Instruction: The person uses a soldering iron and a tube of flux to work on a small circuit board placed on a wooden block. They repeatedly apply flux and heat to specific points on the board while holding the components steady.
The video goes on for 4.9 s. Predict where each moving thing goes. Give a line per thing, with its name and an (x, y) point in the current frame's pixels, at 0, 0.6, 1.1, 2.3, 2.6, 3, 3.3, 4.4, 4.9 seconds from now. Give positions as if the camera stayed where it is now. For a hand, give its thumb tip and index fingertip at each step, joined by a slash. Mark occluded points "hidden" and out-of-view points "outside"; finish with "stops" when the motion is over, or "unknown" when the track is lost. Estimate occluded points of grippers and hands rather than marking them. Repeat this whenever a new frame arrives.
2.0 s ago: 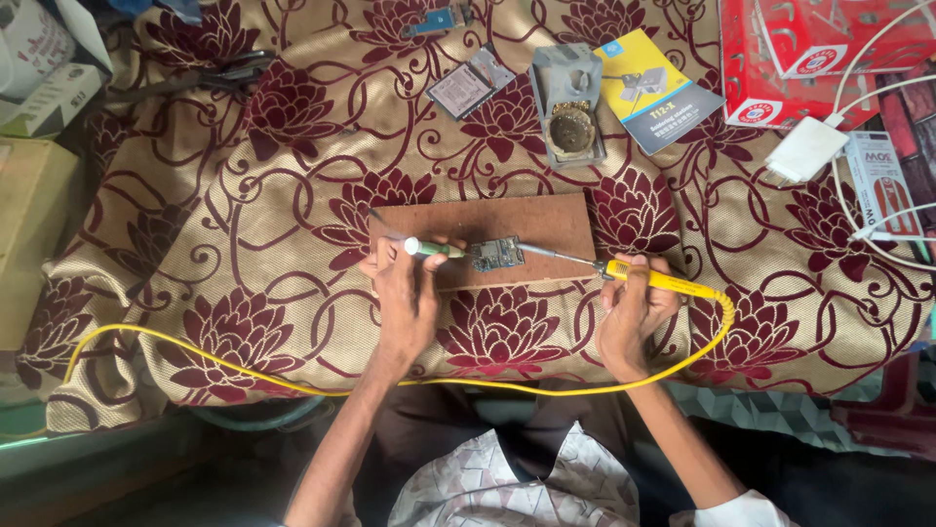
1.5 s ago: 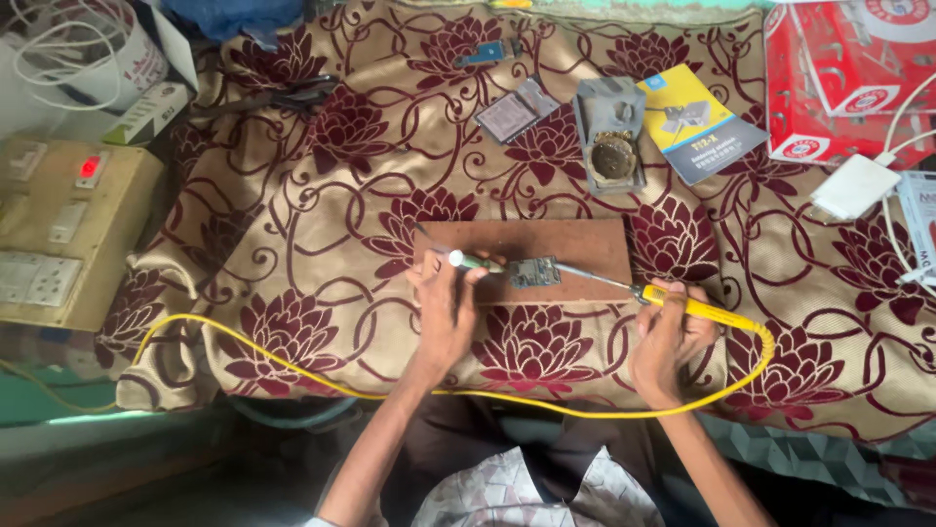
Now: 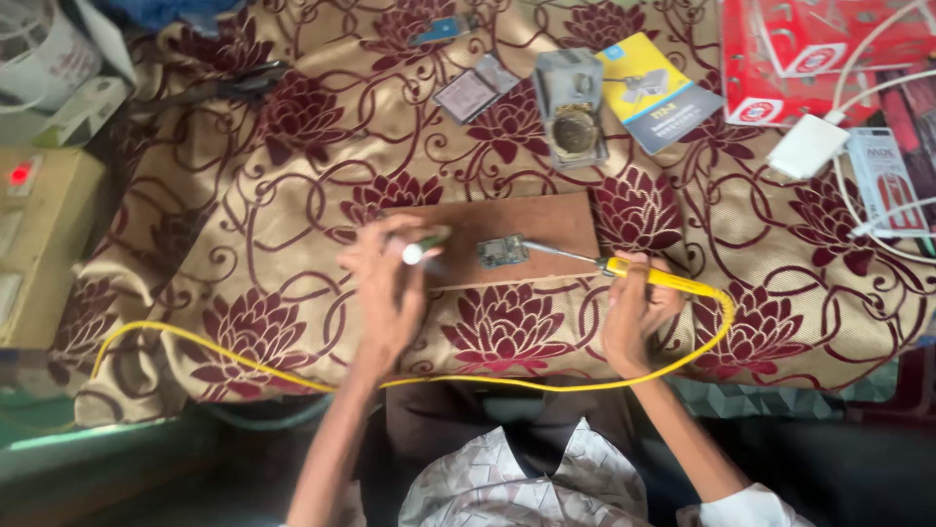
yellow soldering iron: (624, 268) (614, 273) (604, 254) (614, 323) (581, 333) (554, 338) (556, 336) (604, 336) (597, 337)
green pointed flux tube with white end: (426, 246) (306, 240) (306, 240) (312, 284) (289, 292) (278, 315) (323, 323) (415, 322) (429, 332)
small circuit board: (502, 252) (502, 252) (502, 252) (502, 252) (502, 252) (502, 252) (502, 252) (502, 252) (477, 305)
left hand: (421, 257)/(429, 234) (88, 211)/outside outside (314, 305)/(299, 304) (293, 314)/(275, 300) (251, 328)/(269, 318) (298, 335)/(308, 325) (401, 329)/(412, 320) (413, 351)/(428, 333)
right hand: (640, 252)/(617, 251) (630, 258)/(612, 259) (618, 241)/(600, 246) (639, 309)/(609, 304) (607, 323)/(583, 311) (581, 323)/(560, 319) (580, 322)/(563, 323) (635, 321)/(615, 321) (629, 317)/(608, 321)

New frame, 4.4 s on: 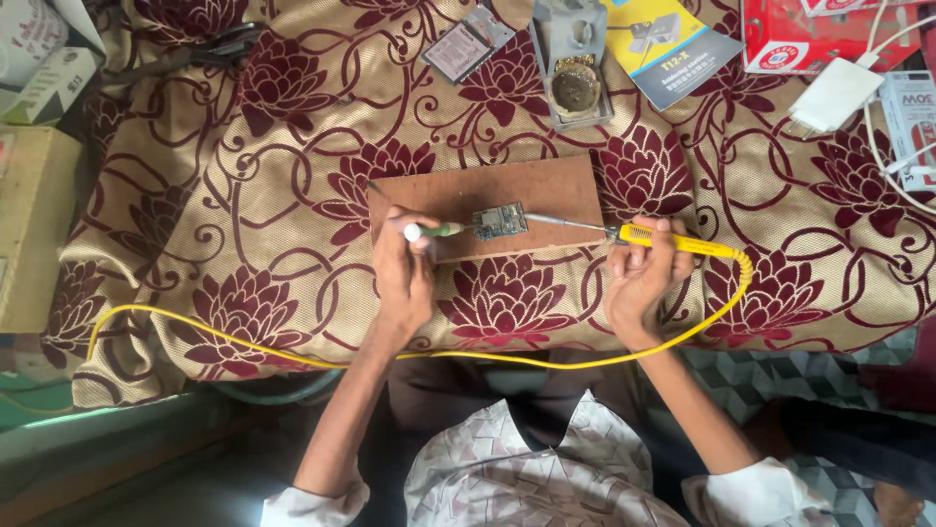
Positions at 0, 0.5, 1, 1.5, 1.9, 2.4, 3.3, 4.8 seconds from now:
yellow soldering iron: (636, 234) (629, 235) (594, 236) (597, 236) (612, 244) (596, 247) (656, 235) (599, 245)
green pointed flux tube with white end: (434, 230) (448, 245) (420, 257) (411, 242) (414, 249) (406, 244) (404, 264) (391, 328)
left hand: (421, 228)/(431, 221) (433, 262)/(449, 236) (406, 266)/(421, 247) (398, 241)/(410, 229) (403, 255)/(415, 240) (391, 253)/(402, 238) (387, 274)/(398, 263) (373, 346)/(383, 329)
right hand: (672, 213)/(648, 218) (665, 209)/(641, 217) (621, 212)/(598, 223) (628, 206)/(608, 215) (647, 219)/(620, 225) (626, 220)/(606, 231) (699, 231)/(669, 223) (604, 219)/(606, 201)

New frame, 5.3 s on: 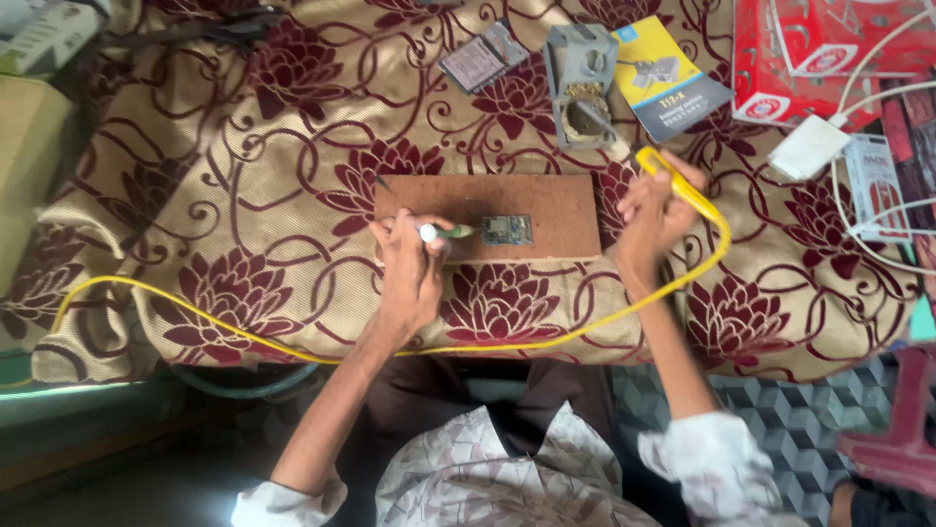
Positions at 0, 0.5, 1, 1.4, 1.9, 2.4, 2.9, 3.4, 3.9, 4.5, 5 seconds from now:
yellow soldering iron: (648, 160) (650, 237) (645, 217) (645, 209) (631, 202) (619, 210) (628, 228) (621, 243) (608, 241) stops
green pointed flux tube with white end: (446, 231) (443, 237) (454, 207) (452, 195) (443, 187) (435, 184) (420, 214) (416, 228) (409, 221) (408, 214) (414, 207)
small circuit board: (506, 230) (506, 230) (506, 230) (506, 230) (499, 205) (492, 196) (481, 208) (475, 222) (477, 218) (472, 209) (484, 197)
left hand: (444, 227)/(452, 219) (441, 233)/(450, 220) (448, 209)/(457, 195) (444, 197)/(456, 184) (433, 209)/(445, 176) (427, 204)/(434, 175) (411, 231)/(423, 198) (400, 234)/(425, 212) (395, 217)/(411, 204) (390, 221)/(406, 202) (398, 211)/(409, 196)
right hand: (673, 136)/(669, 121) (701, 214)/(660, 218) (692, 187)/(666, 198) (691, 181)/(665, 188) (667, 172)/(647, 188) (657, 174)/(641, 201) (651, 224)/(649, 208) (659, 216)/(634, 223) (635, 218)/(616, 220) (627, 215)/(613, 221) (624, 226)/(616, 229)

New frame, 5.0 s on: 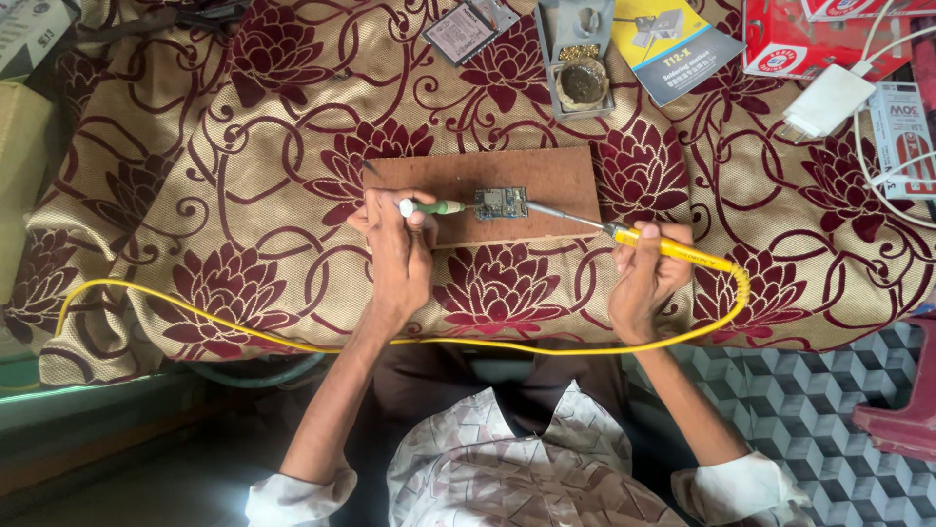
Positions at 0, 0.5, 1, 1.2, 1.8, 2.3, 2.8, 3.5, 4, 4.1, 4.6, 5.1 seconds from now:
yellow soldering iron: (629, 236) (635, 228) (641, 229) (636, 227) (645, 219) (638, 213) (633, 215) (616, 231) (630, 235) (634, 237) (635, 243) (637, 235)
green pointed flux tube with white end: (433, 208) (435, 207) (439, 202) (435, 200) (434, 194) (434, 191) (434, 188) (425, 201) (411, 211) (410, 214) (425, 223) (432, 217)
small circuit board: (500, 203) (500, 203) (500, 203) (500, 203) (500, 203) (500, 203) (502, 184) (491, 200) (501, 208) stops
left hand: (417, 213)/(427, 196) (421, 203)/(431, 190) (424, 210)/(432, 188) (418, 208)/(428, 186) (417, 200)/(425, 182) (418, 194)/(425, 180) (422, 190)/(422, 179) (412, 198)/(424, 184) (393, 212)/(408, 194) (388, 210)/(403, 197) (403, 219)/(421, 208) (413, 216)/(425, 206)
right hand: (652, 216)/(643, 219) (667, 202)/(648, 209) (664, 204)/(653, 213) (657, 204)/(650, 213) (683, 195)/(660, 200) (669, 186)/(648, 192) (663, 187)/(650, 193) (645, 200)/(637, 207) (675, 212)/(648, 214) (680, 214)/(654, 216) (672, 219)/(648, 223) (672, 212)/(652, 218)

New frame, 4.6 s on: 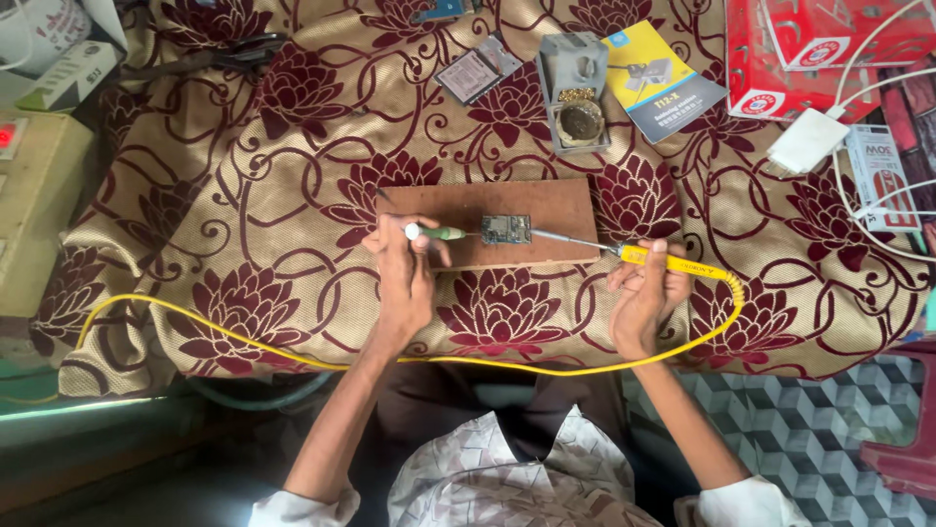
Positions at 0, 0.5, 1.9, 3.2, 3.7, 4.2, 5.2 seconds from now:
yellow soldering iron: (633, 255) (635, 247) (642, 240) (641, 238) (631, 234) (627, 234) (616, 222)
green pointed flux tube with white end: (437, 233) (443, 227) (417, 231) (457, 220) (450, 215) (443, 210) (434, 203)
left hand: (417, 228)/(434, 220) (426, 225)/(437, 219) (409, 233)/(420, 219) (448, 214)/(459, 205) (442, 204)/(455, 200) (432, 199)/(448, 192) (423, 195)/(436, 186)
right hand: (667, 231)/(645, 236) (667, 225)/(649, 231) (671, 227)/(661, 220) (672, 210)/(654, 218) (658, 204)/(647, 216) (654, 205)/(644, 215) (649, 191)/(631, 199)

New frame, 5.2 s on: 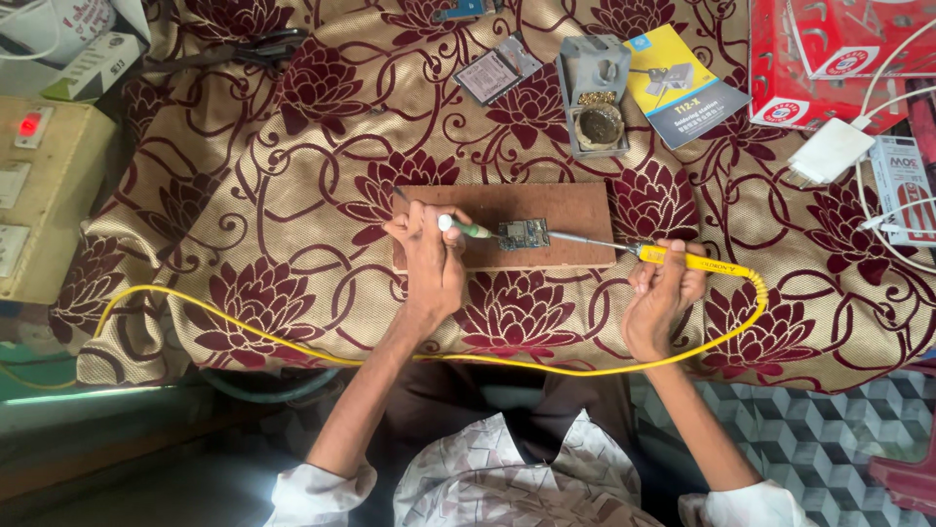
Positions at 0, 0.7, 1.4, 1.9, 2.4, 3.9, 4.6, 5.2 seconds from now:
yellow soldering iron: (652, 253) (645, 247) (639, 238) (640, 238) (637, 236) (644, 271) (631, 294) (579, 267)
green pointed flux tube with white end: (467, 228) (462, 224) (457, 216) (455, 214) (455, 214) (448, 242) (443, 257) (425, 282)
left hand: (456, 220)/(469, 211) (449, 212)/(464, 206) (443, 205)/(458, 201) (441, 209)/(454, 200) (440, 202)/(456, 200) (433, 233)/(448, 223) (427, 245)/(444, 237) (413, 275)/(429, 263)
right hand: (690, 224)/(670, 230) (678, 217)/(654, 221) (667, 208)/(651, 213) (676, 209)/(653, 213) (666, 208)/(647, 216) (682, 242)/(661, 250) (656, 261)/(645, 272) (575, 248)/(600, 288)

